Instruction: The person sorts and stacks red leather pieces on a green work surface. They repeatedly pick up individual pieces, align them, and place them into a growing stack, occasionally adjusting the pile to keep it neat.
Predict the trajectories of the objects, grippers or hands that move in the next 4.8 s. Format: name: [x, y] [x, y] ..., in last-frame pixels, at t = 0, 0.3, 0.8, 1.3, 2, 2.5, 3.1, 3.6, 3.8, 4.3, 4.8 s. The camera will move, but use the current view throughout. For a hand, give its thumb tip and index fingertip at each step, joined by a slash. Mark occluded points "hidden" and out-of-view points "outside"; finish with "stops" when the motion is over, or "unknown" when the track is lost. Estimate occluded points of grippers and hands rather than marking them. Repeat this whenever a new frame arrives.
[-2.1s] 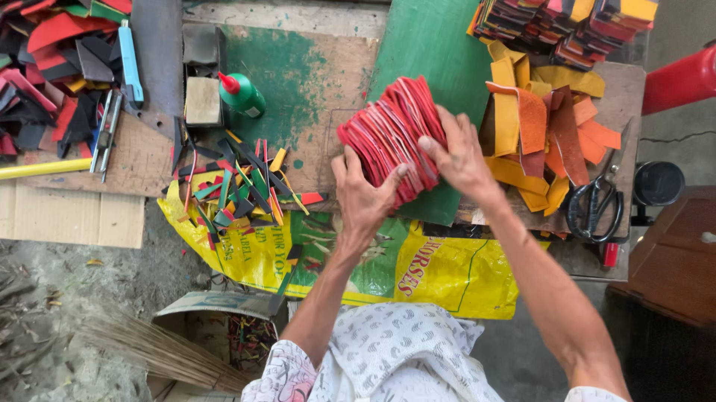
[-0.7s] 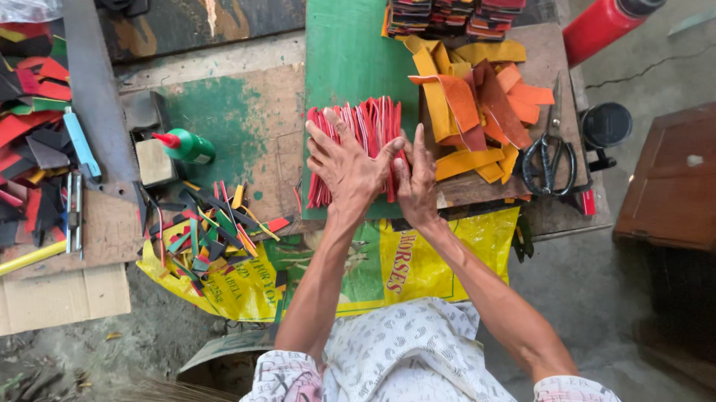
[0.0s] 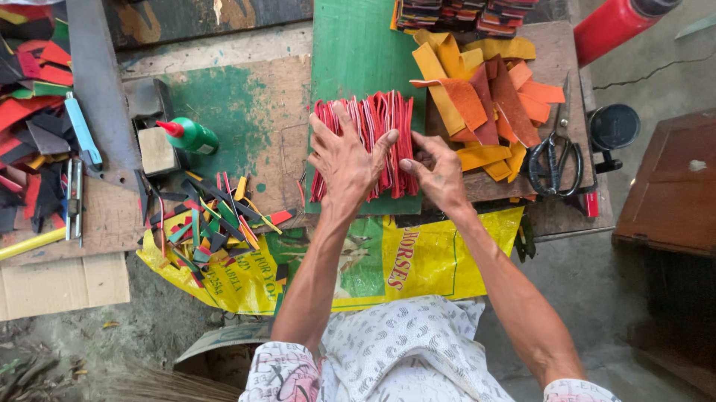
left hand: [397, 131]/[334, 99] [397, 140]/[342, 97] [396, 141]/[342, 98] [394, 138]/[344, 97] [398, 146]/[342, 99] [393, 144]/[344, 96] [390, 144]/[343, 98] stops
right hand: [403, 165]/[412, 133] [410, 154]/[412, 133] [415, 150]/[413, 143] [412, 152]/[419, 141] [413, 153]/[417, 140] [415, 152]/[408, 133] [404, 146]/[411, 133] [407, 153]/[404, 139] [404, 151]/[404, 140] [396, 133]/[410, 139] [407, 134]/[402, 128]

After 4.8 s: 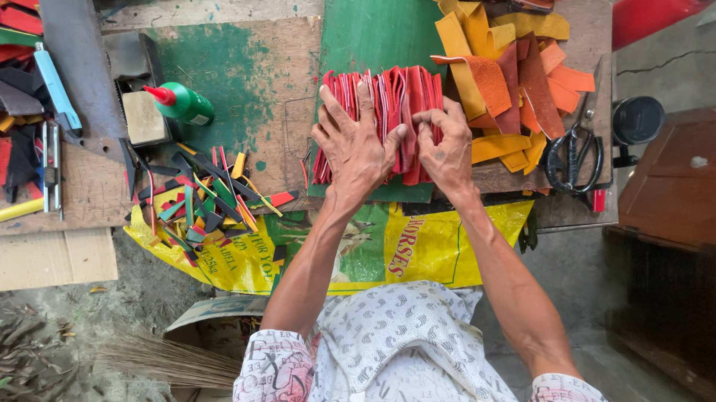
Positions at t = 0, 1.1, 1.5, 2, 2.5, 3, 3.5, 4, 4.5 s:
left hand: [403, 127]/[359, 80] [396, 128]/[358, 80] [394, 135]/[359, 81] [388, 132]/[359, 84] stops
right hand: [424, 124]/[419, 117] [406, 124]/[413, 117] [409, 127]/[414, 118] [414, 126]/[409, 117] [399, 130]/[410, 122] [397, 126]/[411, 119] [404, 123]/[407, 116] stops

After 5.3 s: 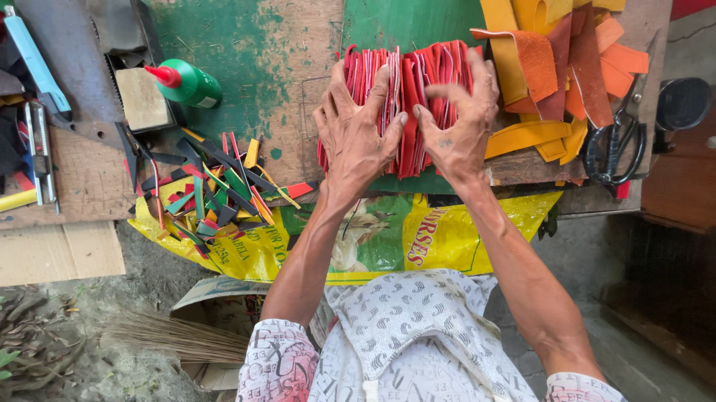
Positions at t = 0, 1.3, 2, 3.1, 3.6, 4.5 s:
large stack of red leather pieces: [407, 108] [407, 113] [413, 112] [420, 113] stops
left hand: [401, 121]/[384, 68] [388, 130]/[338, 60] [385, 124]/[343, 71] [387, 133]/[339, 79] [378, 132]/[342, 83] [372, 129]/[343, 85]
right hand: [420, 109]/[429, 95] [412, 115]/[410, 104] [397, 116]/[406, 108] [398, 118]/[395, 110] [391, 120]/[396, 108] [377, 125]/[389, 112]

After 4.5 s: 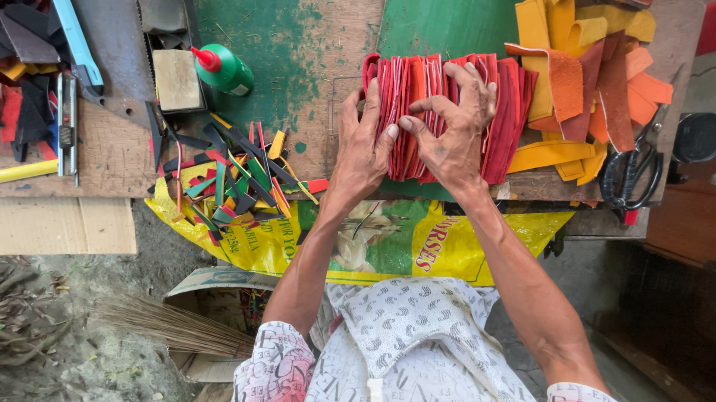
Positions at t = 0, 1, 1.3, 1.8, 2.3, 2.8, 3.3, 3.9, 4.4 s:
left hand: [394, 127]/[371, 80] [386, 122]/[369, 79] [384, 119]/[369, 79] [380, 119]/[371, 80] [377, 119]/[371, 80] [375, 119]/[367, 80] [378, 125]/[365, 82] [379, 126]/[355, 71] [371, 120]/[366, 88]
right hand: [400, 123]/[413, 112] [407, 121]/[405, 113] [391, 113]/[403, 111] [402, 116]/[401, 106] [384, 121]/[398, 111] [392, 120]/[403, 105] [391, 121]/[400, 109] [382, 117]/[393, 108] [385, 114]/[397, 98]

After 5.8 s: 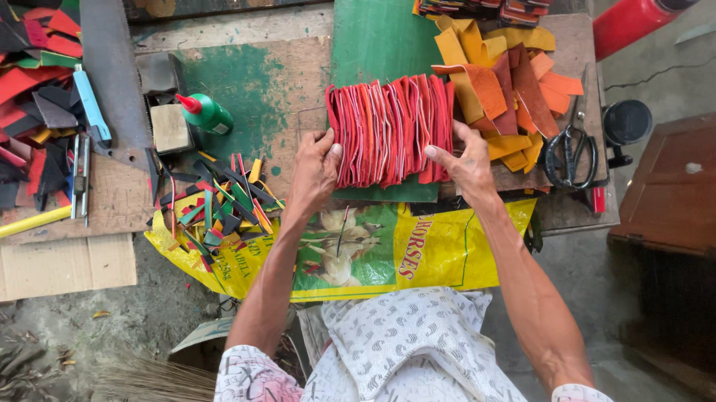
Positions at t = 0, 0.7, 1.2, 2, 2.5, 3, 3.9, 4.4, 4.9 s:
large stack of red leather pieces: [390, 131] [351, 103] [345, 88] [367, 83] [365, 85] [357, 37] [359, 38] [351, 28] [351, 28]
small bundle of red leather strips: hidden hidden hidden hidden hidden hidden hidden [385, 131] [387, 163]
left hand: [338, 144]/[336, 129] [357, 164]/[342, 151] [368, 160]/[342, 104] [364, 151]/[371, 105] [363, 160]/[370, 102] [368, 102]/[363, 42] [359, 98]/[358, 59] [376, 162]/[377, 91] [354, 173]/[351, 139]
right hand: [423, 147]/[441, 115] [350, 75]/[351, 32] [364, 169]/[374, 110] [383, 163]/[394, 102] [385, 166]/[383, 103] [381, 47]/[364, 14] [340, 184]/[327, 158] [383, 174]/[390, 83] [403, 177]/[391, 163]

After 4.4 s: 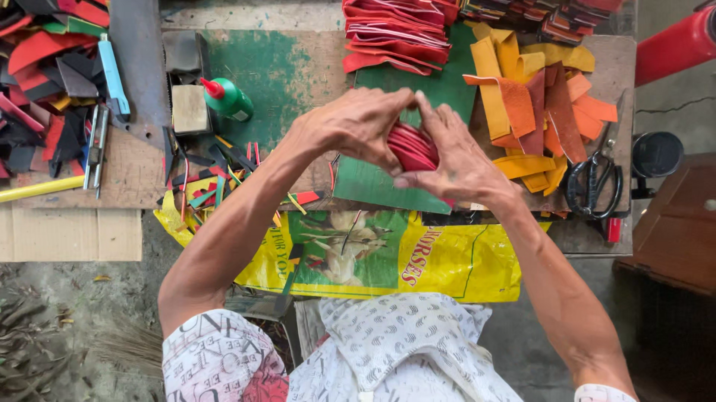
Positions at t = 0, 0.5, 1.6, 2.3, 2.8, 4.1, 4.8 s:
small bundle of red leather strips: [412, 148] [408, 180] [386, 197] [341, 186] [322, 172] [306, 168] [299, 174]
red leather strip: hidden [425, 184] [400, 195] [410, 148] [288, 88] stops
wavy red leather strip: hidden hidden hidden [351, 199] [333, 180] [309, 96] hidden
dark red leather strip: hidden hidden hidden hidden hidden [307, 170] [298, 103]
left hand: [399, 179]/[409, 107] [375, 188]/[375, 149] [380, 211]/[400, 179] [335, 204]/[348, 168] [315, 188]/[329, 158] [309, 186]/[316, 152] [299, 192]/[311, 158]
right hand: [403, 191]/[423, 100] [423, 198]/[412, 180] [408, 197]/[414, 190] [422, 147]/[426, 129] [355, 124]/[351, 113] [326, 181]/[334, 165] [331, 141]/[327, 124]

